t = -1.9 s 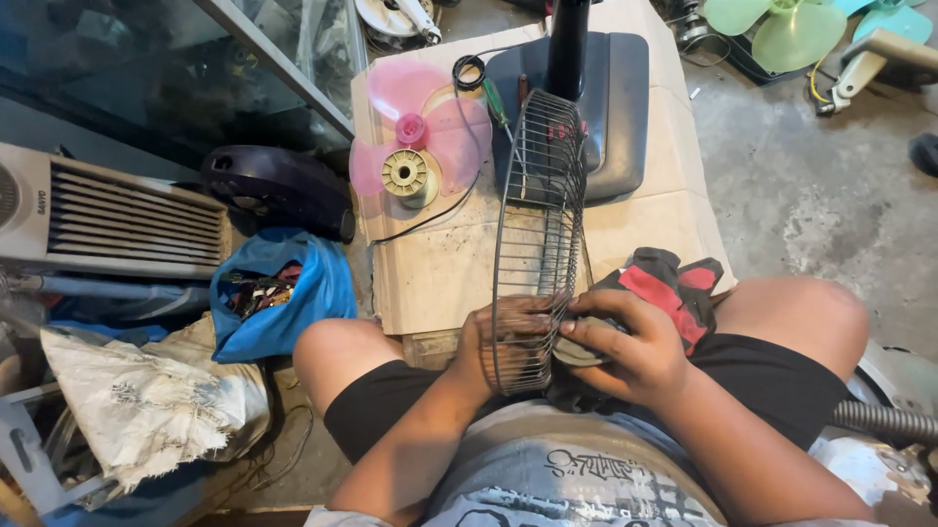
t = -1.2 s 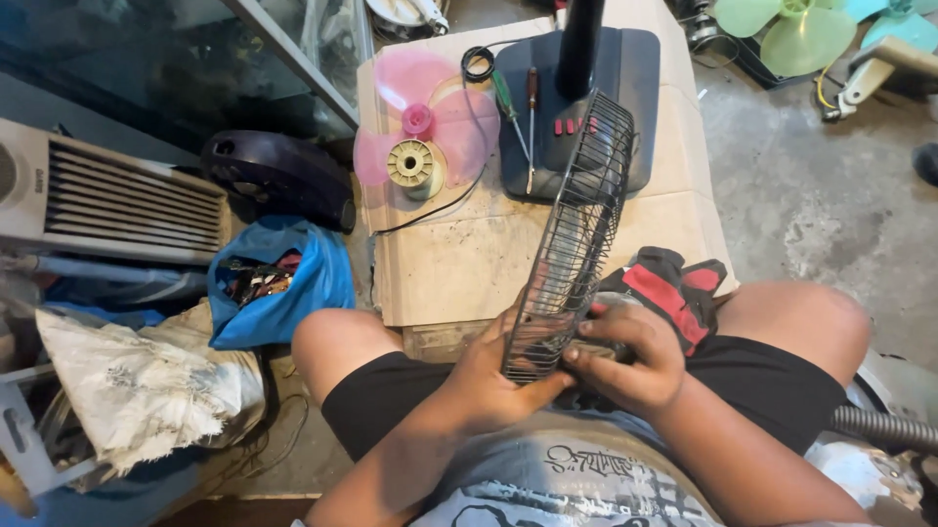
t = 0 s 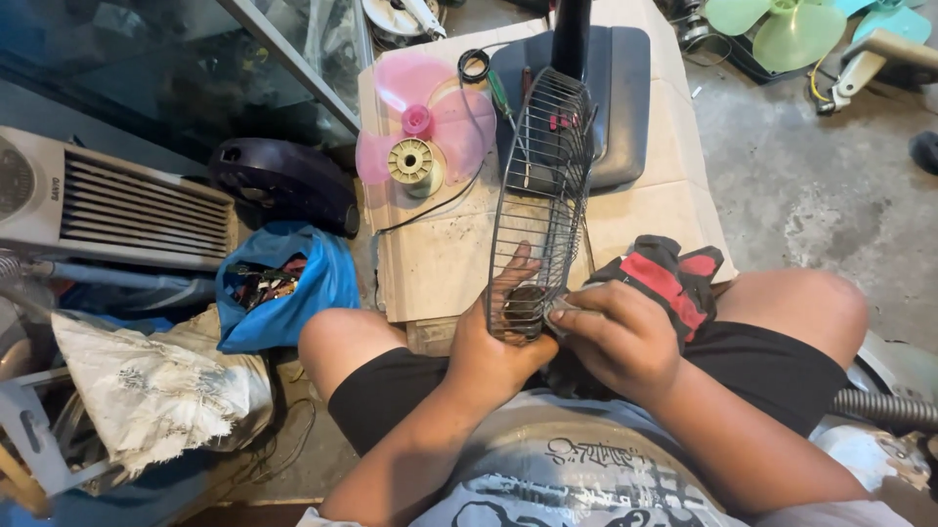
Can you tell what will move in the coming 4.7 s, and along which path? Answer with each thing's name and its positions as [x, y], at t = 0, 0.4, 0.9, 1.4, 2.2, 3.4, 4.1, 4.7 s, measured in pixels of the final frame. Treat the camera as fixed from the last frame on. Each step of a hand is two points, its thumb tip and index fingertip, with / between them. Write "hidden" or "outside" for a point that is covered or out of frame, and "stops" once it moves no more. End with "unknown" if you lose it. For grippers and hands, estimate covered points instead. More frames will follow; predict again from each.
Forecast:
black wire fan guard: [545, 205] [548, 204] [542, 203] [523, 206] [555, 200] [513, 205] [508, 217] [513, 223]
red, black and grey rag: [648, 300] [640, 298] [642, 302] [640, 299] [653, 298] [625, 292] [616, 312] [637, 302]
left hand: [547, 335]/[539, 261] [557, 333]/[551, 274] [566, 329]/[550, 296] [563, 320]/[547, 285] [558, 325]/[562, 293] [532, 326]/[517, 277] [533, 335]/[514, 280] [540, 341]/[523, 288]
right hand: [563, 320]/[557, 317] [586, 310]/[574, 313] [568, 302]/[568, 285] [565, 284]/[563, 278] [578, 275]/[582, 272] [595, 333]/[597, 318] [577, 313]/[570, 291] [539, 315]/[533, 302]

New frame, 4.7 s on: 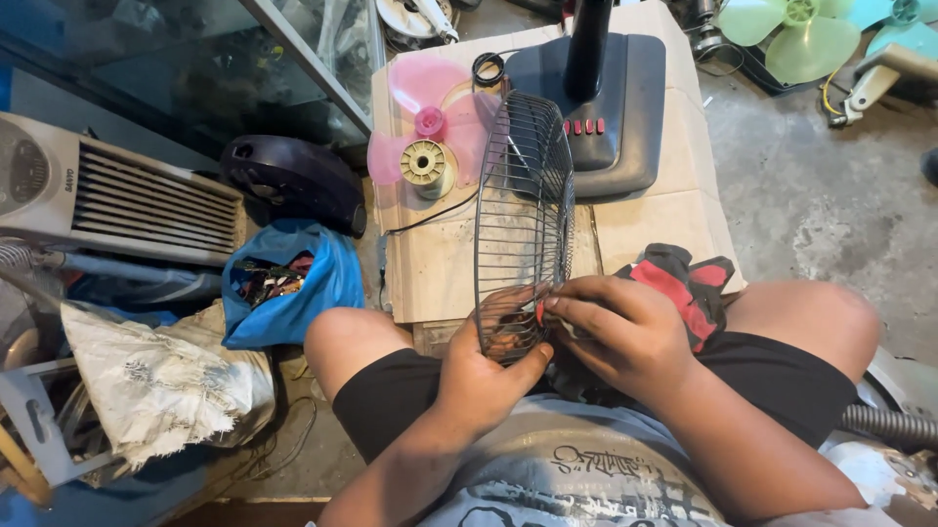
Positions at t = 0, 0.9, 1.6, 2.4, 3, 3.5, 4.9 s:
black wire fan guard: [528, 227] [522, 241] [532, 239] [549, 235] [555, 223] [548, 220] [532, 236]
red, black and grey rag: [652, 310] [655, 309] [664, 309] [666, 313] [664, 309] [653, 319] [616, 330]
left hand: [551, 346]/[536, 292] [481, 314]/[534, 294] [541, 293]/[535, 280] [568, 330]/[565, 278] [577, 354]/[566, 279] [554, 346]/[539, 257] [539, 331]/[523, 291]
right hand: [553, 320]/[547, 307] [553, 317]/[547, 298] [559, 321]/[554, 304] [572, 337]/[570, 299] [574, 311]/[572, 299] [592, 268]/[585, 263] [597, 307]/[608, 295]

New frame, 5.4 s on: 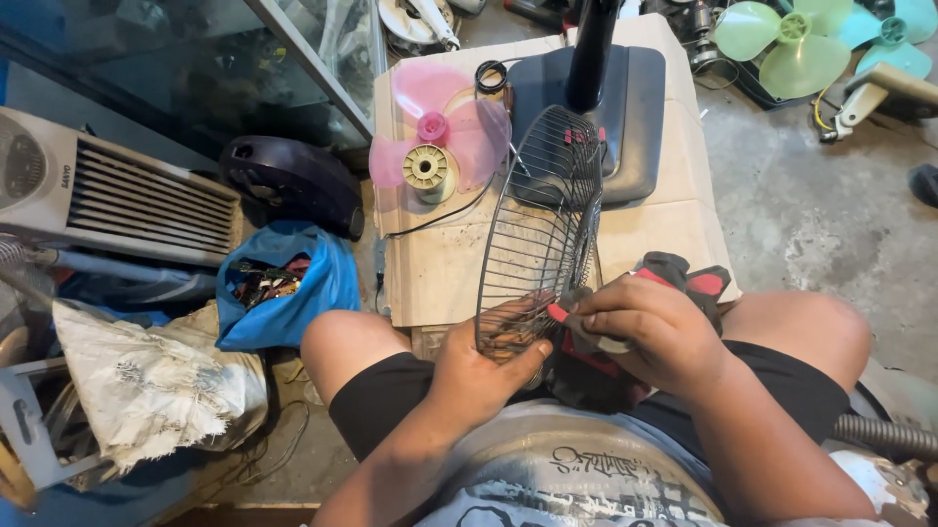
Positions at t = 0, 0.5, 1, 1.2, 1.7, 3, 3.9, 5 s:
black wire fan guard: [545, 240] [546, 242] [545, 253] [545, 256] [550, 251] [539, 248] [518, 248] [513, 249]
red, black and grey rag: [633, 329] [630, 332] [640, 333] [644, 334] [650, 329] [636, 296] [627, 309] [656, 307]
left hand: [554, 345]/[541, 305] [551, 349]/[541, 306] [493, 355]/[515, 343] [505, 303]/[538, 303] [522, 288]/[534, 291] [542, 359]/[526, 296] [517, 346]/[504, 296] [509, 350]/[486, 307]
right hand: [589, 333]/[582, 322] [592, 358]/[568, 332] [562, 327]/[559, 314] [574, 325]/[562, 321] [566, 340]/[565, 311] [710, 226]/[717, 214] [585, 217]/[576, 184] [541, 277]/[521, 243]

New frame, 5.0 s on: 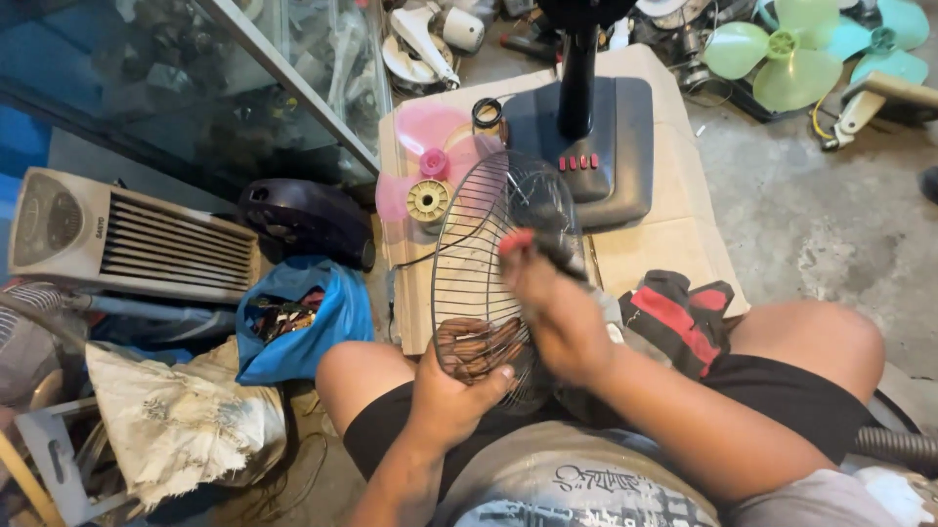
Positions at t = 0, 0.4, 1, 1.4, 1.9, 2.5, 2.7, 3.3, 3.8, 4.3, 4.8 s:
black wire fan guard: [507, 275] [502, 277] [509, 289] [529, 287] [504, 290] [502, 300] [494, 301] [493, 299] [490, 301] [493, 307] [466, 318]
red, black and grey rag: [645, 325] [639, 331] [612, 339] [612, 316] [607, 326] [624, 335] [636, 339] [652, 325] [640, 328] [641, 333] [639, 337]
left hand: [508, 373]/[484, 332] [505, 372]/[484, 336] [516, 391]/[499, 355] [525, 404]/[510, 368] [503, 397]/[480, 362] [483, 374]/[446, 348] [467, 363]/[436, 328] [479, 368]/[442, 319] [461, 358]/[426, 328] [455, 368]/[417, 363] [426, 380]/[391, 369]
right hand: [534, 301]/[513, 269] [562, 245]/[543, 214] [588, 214]/[537, 168] [608, 189]/[577, 153] [587, 234]/[566, 210] [588, 245]/[561, 190] [590, 270]/[580, 230] [544, 276]/[533, 258] [575, 295]/[552, 268] [613, 256]/[611, 258] [558, 283]/[543, 247]

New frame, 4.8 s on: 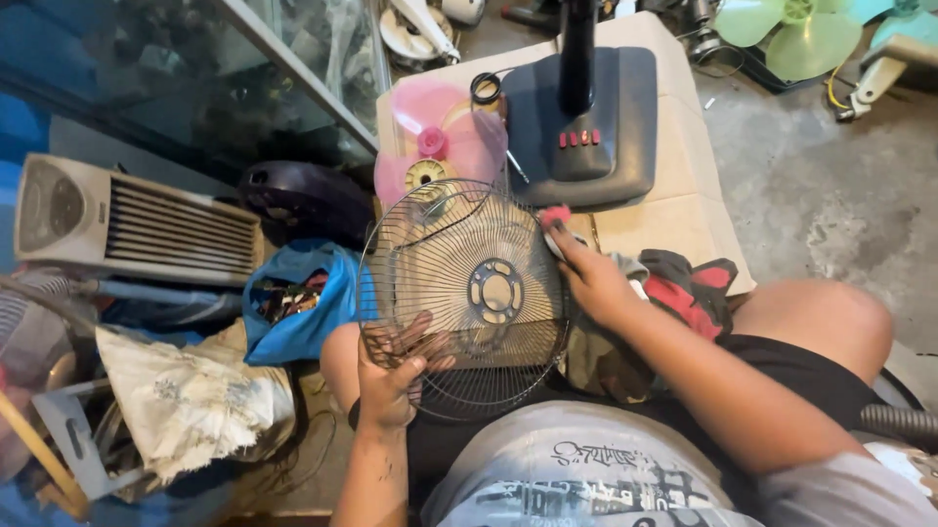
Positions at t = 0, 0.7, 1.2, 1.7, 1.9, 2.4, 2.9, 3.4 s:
black wire fan guard: [469, 299] [435, 284] [389, 251] [333, 220] [342, 223] [339, 213] [325, 200] [421, 187]
red, black and grey rag: [642, 319] [617, 310] [625, 322] [576, 339] [574, 327] [596, 336] [595, 343] [558, 364]
left hand: [430, 359]/[395, 348] [377, 365]/[339, 349] [403, 338]/[353, 323] [400, 318]/[341, 325] [416, 333]/[366, 317] [415, 322]/[379, 292] [412, 322]/[311, 332] [479, 344]/[459, 358]
right hand: [563, 265]/[548, 229] [607, 280]/[595, 257] [547, 319]/[545, 290] [559, 306]/[547, 281] [536, 271]/[550, 238] [492, 367]/[474, 339] [489, 395]/[477, 399] [601, 305]/[568, 231]

